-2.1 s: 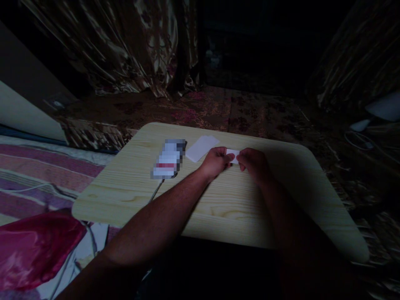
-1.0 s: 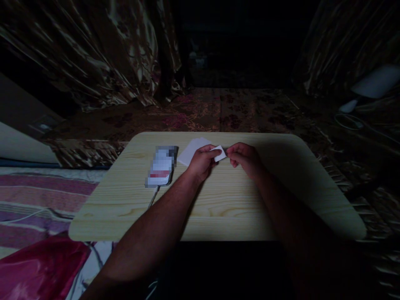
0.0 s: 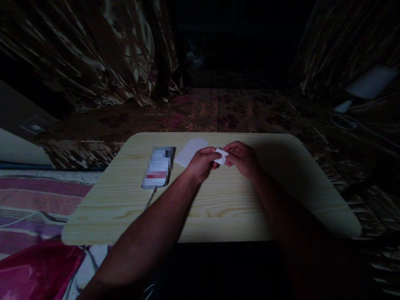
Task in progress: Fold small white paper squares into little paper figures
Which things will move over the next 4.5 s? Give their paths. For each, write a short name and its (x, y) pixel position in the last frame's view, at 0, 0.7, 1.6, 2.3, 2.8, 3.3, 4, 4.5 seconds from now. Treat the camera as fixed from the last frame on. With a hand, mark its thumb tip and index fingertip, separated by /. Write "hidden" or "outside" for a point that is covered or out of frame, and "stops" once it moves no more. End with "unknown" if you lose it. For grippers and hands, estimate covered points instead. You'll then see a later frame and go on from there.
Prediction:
small folded white paper: (221, 156) (223, 162) (227, 162) (228, 162) (228, 163) (229, 162) (228, 158) (227, 160)
left hand: (223, 155)/(220, 157) (226, 161)/(223, 161) (227, 162)/(223, 166) (228, 163)/(222, 167) (228, 161)/(225, 166) (230, 161)/(225, 165) (230, 157)/(224, 161) (230, 159)/(225, 161)

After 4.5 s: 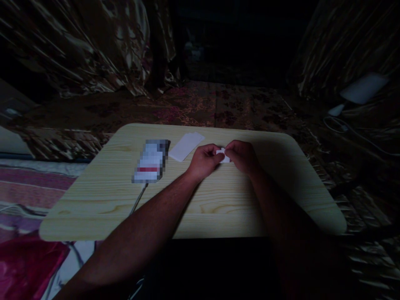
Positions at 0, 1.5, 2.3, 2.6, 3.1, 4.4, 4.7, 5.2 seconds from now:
small folded white paper: (224, 156) (223, 157) (222, 158) (222, 159) (216, 148) stops
left hand: (227, 155)/(221, 157) (225, 158)/(221, 158) (225, 160)/(221, 159) (227, 160)/(221, 159) (221, 149)/(214, 150) (223, 153)/(220, 154) stops

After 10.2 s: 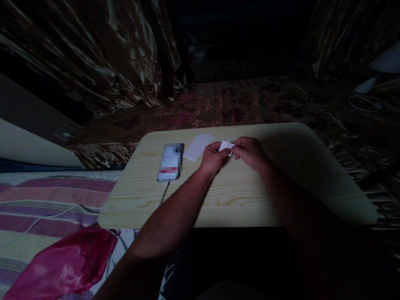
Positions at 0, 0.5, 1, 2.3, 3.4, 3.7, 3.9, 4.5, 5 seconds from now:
left hand: (231, 150)/(230, 151) (232, 148)/(228, 149) (233, 149)/(231, 150) (229, 146)/(226, 149) (231, 147)/(226, 151) (231, 148)/(227, 150) (231, 147)/(226, 150) (228, 148)/(227, 143) (225, 145)/(222, 139)
right hand: (232, 149)/(234, 150) (232, 148)/(234, 150) (231, 149)/(233, 151) (235, 149)/(235, 150) (234, 150)/(234, 150) (234, 149)/(234, 150) (234, 149)/(233, 150) (230, 145)/(231, 138) (229, 148)/(230, 147)

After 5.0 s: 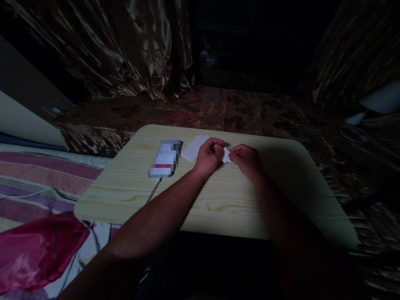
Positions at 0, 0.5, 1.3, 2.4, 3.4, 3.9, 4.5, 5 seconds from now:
left hand: (226, 150)/(223, 144) (228, 151)/(223, 142) (231, 154)/(226, 154) (228, 154)/(227, 156) (229, 153)/(227, 154) (229, 154)/(227, 156) (230, 152)/(229, 156) (229, 151)/(228, 153)

